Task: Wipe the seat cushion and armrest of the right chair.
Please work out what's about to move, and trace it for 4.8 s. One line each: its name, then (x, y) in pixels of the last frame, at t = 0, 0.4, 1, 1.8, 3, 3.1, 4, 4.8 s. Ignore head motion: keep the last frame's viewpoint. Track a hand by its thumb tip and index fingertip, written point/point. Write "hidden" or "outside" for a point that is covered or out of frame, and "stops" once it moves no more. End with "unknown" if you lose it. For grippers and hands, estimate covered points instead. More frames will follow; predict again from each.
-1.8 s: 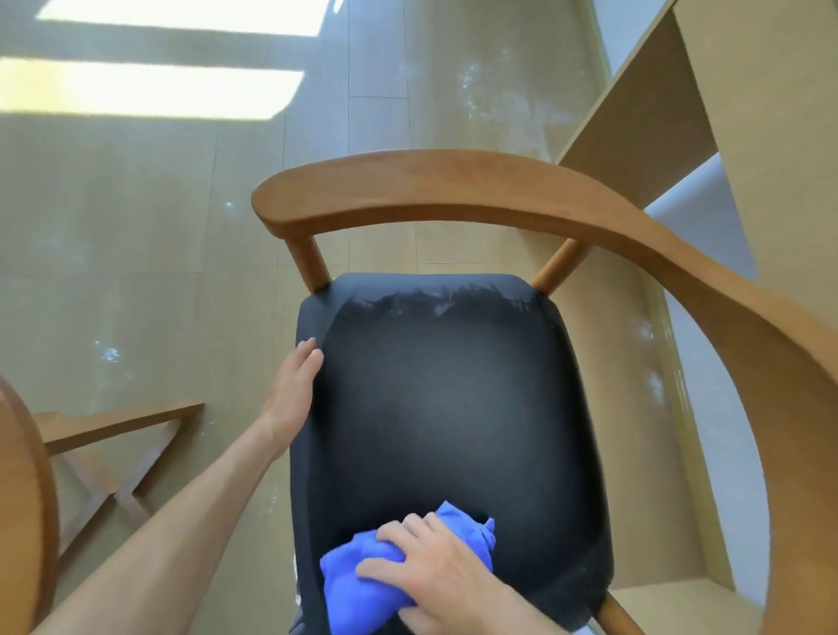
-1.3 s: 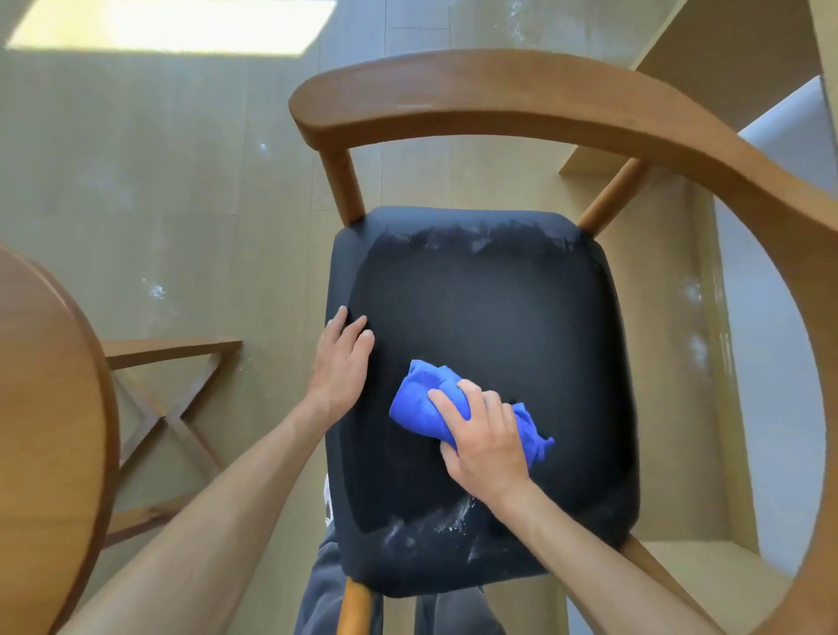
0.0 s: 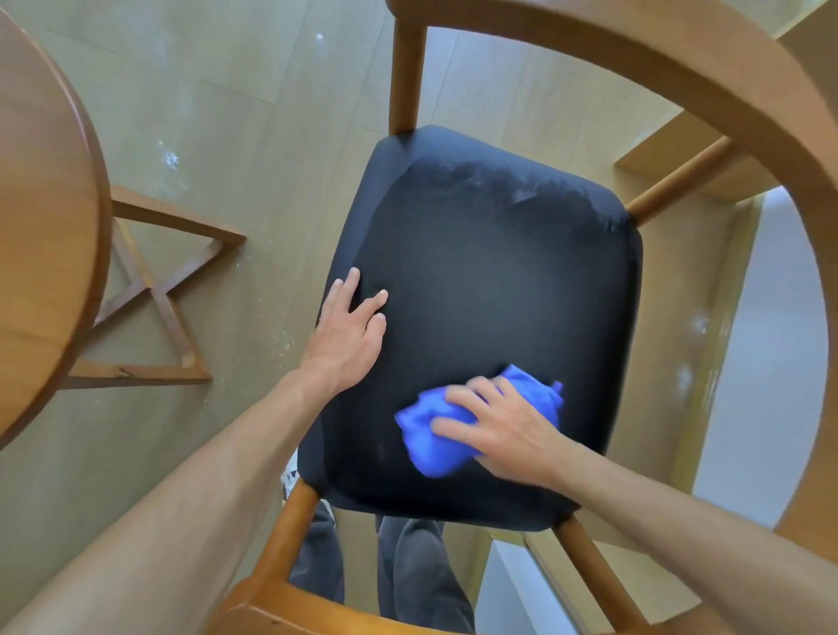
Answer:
blue cleaning cloth: (474, 419) (442, 438) (445, 325) (626, 433) (459, 347) (469, 317) (446, 220) (448, 218)
left hand: (376, 310)/(385, 287) (373, 306)/(385, 287) (361, 290)/(378, 282) (364, 295)/(381, 288) (437, 317)/(459, 309) (455, 312)/(474, 305) (460, 254)/(466, 195) (392, 214)/(414, 169)
right hand: (481, 433)/(449, 426) (451, 449)/(422, 442) (439, 359)/(422, 323) (635, 450)/(596, 423) (464, 341)/(475, 325) (471, 322)/(488, 307) (531, 360)/(537, 338) (513, 217)/(519, 159)

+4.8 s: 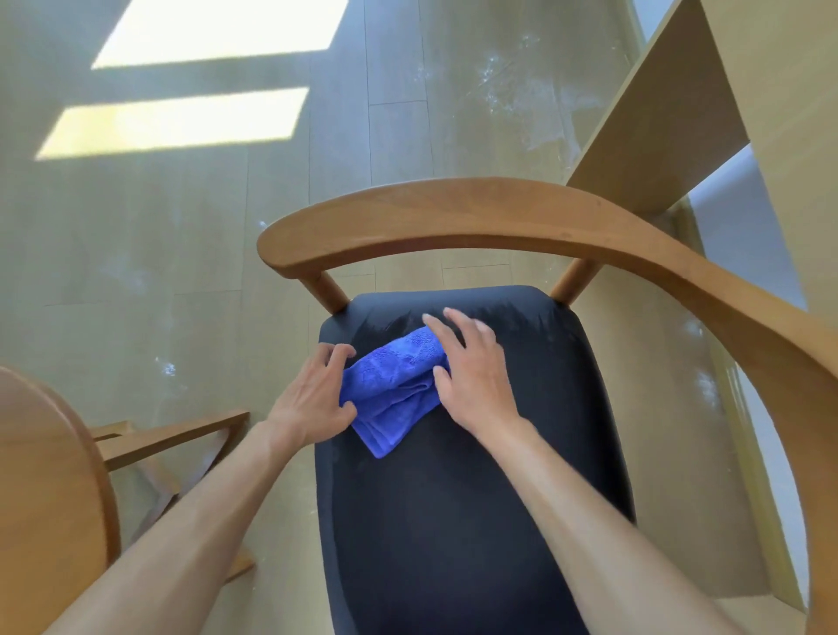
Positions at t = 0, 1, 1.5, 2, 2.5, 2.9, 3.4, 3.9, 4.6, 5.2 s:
blue cleaning cloth: (393, 386) (428, 453) (431, 411) (429, 406) (421, 410) (545, 358) (387, 337) (352, 328) (399, 340) (495, 316)
left hand: (345, 400)/(352, 353) (369, 509)/(387, 492) (366, 404)/(376, 379) (429, 442)/(449, 398) (445, 404)/(444, 361) (571, 378)/(590, 334) (399, 327)/(398, 296) (363, 327)/(358, 279) (417, 322)/(391, 306) (523, 331)/(523, 276)
right hand: (445, 367)/(431, 319) (507, 495)/(501, 493) (514, 396)/(506, 375) (547, 472)/(542, 445) (523, 487)/(536, 445) stops

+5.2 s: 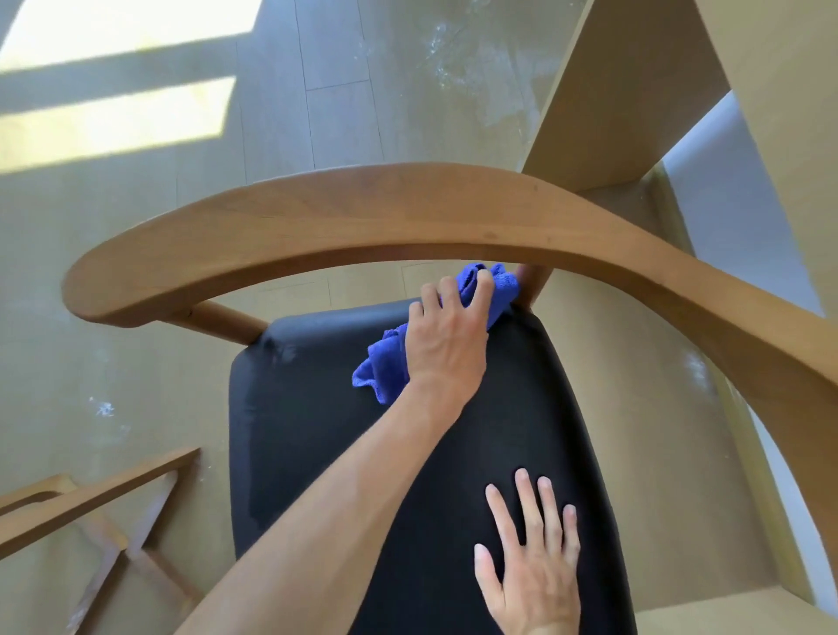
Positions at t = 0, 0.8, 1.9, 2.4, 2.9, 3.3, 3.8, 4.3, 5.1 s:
blue cleaning cloth: (432, 334) (327, 382) (338, 560) (231, 409) outside (235, 489) outside (314, 609) (455, 532)
left hand: (470, 347)/(460, 282) (336, 402)/(351, 359) (350, 592)/(365, 543) (248, 414)/(245, 375) outside (247, 517)/(248, 473) outside outside/(343, 593) (479, 609)/(501, 532)
right hand: (482, 542)/(495, 480) (482, 542)/(495, 483) (481, 542)/(491, 485) (483, 541)/(499, 484) (481, 545)/(499, 485) (482, 544)/(500, 487) (487, 541)/(501, 486) (483, 537)/(498, 484) (576, 517)/(577, 479)

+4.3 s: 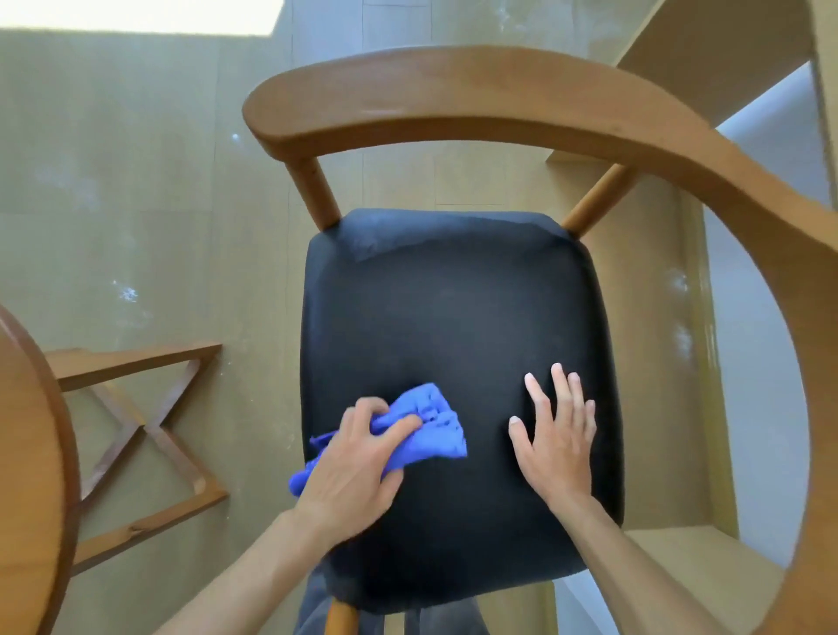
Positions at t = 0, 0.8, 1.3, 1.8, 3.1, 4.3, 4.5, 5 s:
blue cleaning cloth: (390, 439) (496, 410) (537, 395) (558, 362) (567, 279) (566, 306) (589, 419) (659, 390)
left hand: (394, 469)/(417, 428) (509, 468)/(536, 412) (509, 462)/(510, 453) (386, 368)/(380, 324) (382, 370)/(364, 324) (396, 404)/(373, 365) (399, 402)/(372, 367) (381, 423)/(374, 361)
right hand: (518, 417)/(532, 380) (606, 400)/(609, 374) (496, 388)/(564, 402) (537, 360)/(596, 323) (560, 281)/(571, 232) (577, 314)/(565, 269) (587, 440)/(599, 392) (657, 400)/(678, 348)

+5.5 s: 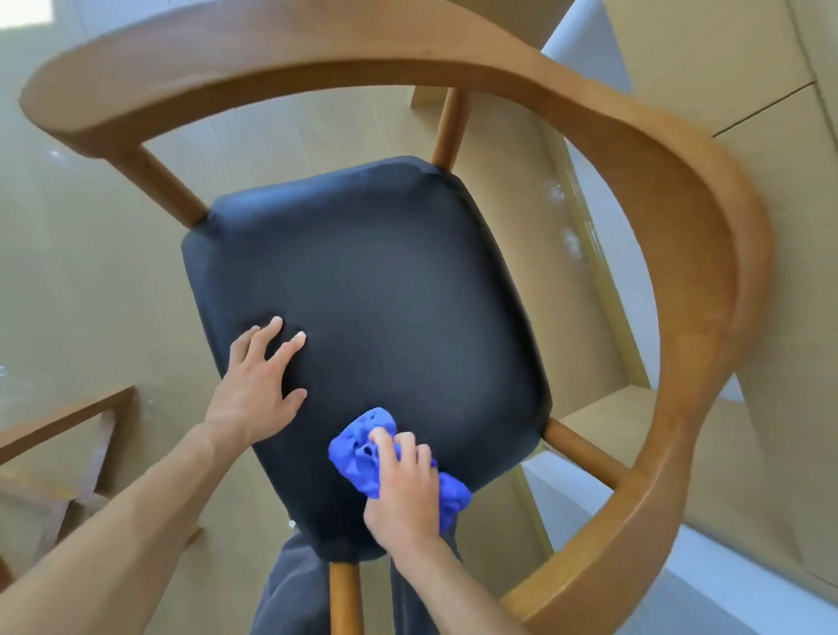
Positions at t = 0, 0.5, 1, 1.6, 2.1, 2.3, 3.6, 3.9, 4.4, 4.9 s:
blue cleaning cloth: (393, 469) (436, 293) (388, 468) (340, 361) (352, 428) (310, 376) (562, 362) (495, 466) (540, 401) (522, 321)
left hand: (303, 386)/(297, 330) (255, 368)/(277, 328) (228, 371)/(250, 319) (223, 386)/(236, 328) (219, 383)/(238, 329) (210, 383)/(240, 333) (368, 402)/(363, 338) (362, 404)/(364, 338) (363, 397)/(365, 332) (337, 448)/(352, 359)
right hand: (380, 519)/(373, 448) (433, 306)/(427, 246) (409, 486)/(358, 467) (360, 386)/(310, 357) (373, 434)/(318, 432) (318, 392)/(270, 371) (553, 366)/(570, 332) (490, 466)/(529, 461) (530, 395)/(571, 381) (524, 299)/(544, 289)

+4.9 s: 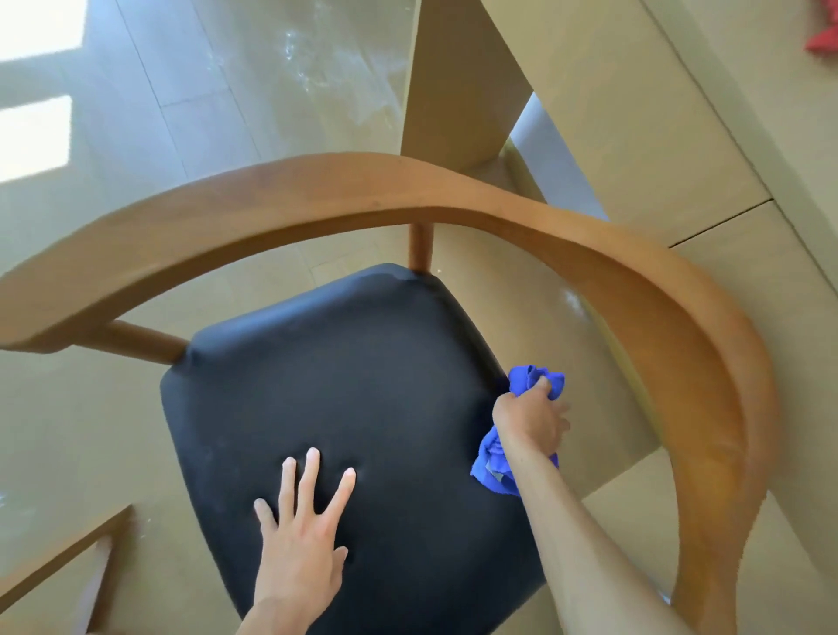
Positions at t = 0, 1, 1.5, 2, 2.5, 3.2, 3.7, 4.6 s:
blue cleaning cloth: (520, 426) (268, 373) (316, 479) (240, 517) (434, 443) outside outside outside
left hand: (326, 600)/(339, 487) (204, 522)/(184, 477) (156, 524)/(167, 480) (132, 563)/(135, 524) (145, 555)/(149, 521) outside outside outside
right hand: (519, 402)/(541, 386) (256, 404)/(233, 354) (336, 492)/(286, 489) (240, 540)/(203, 538) (428, 460)/(395, 410) outside outside outside

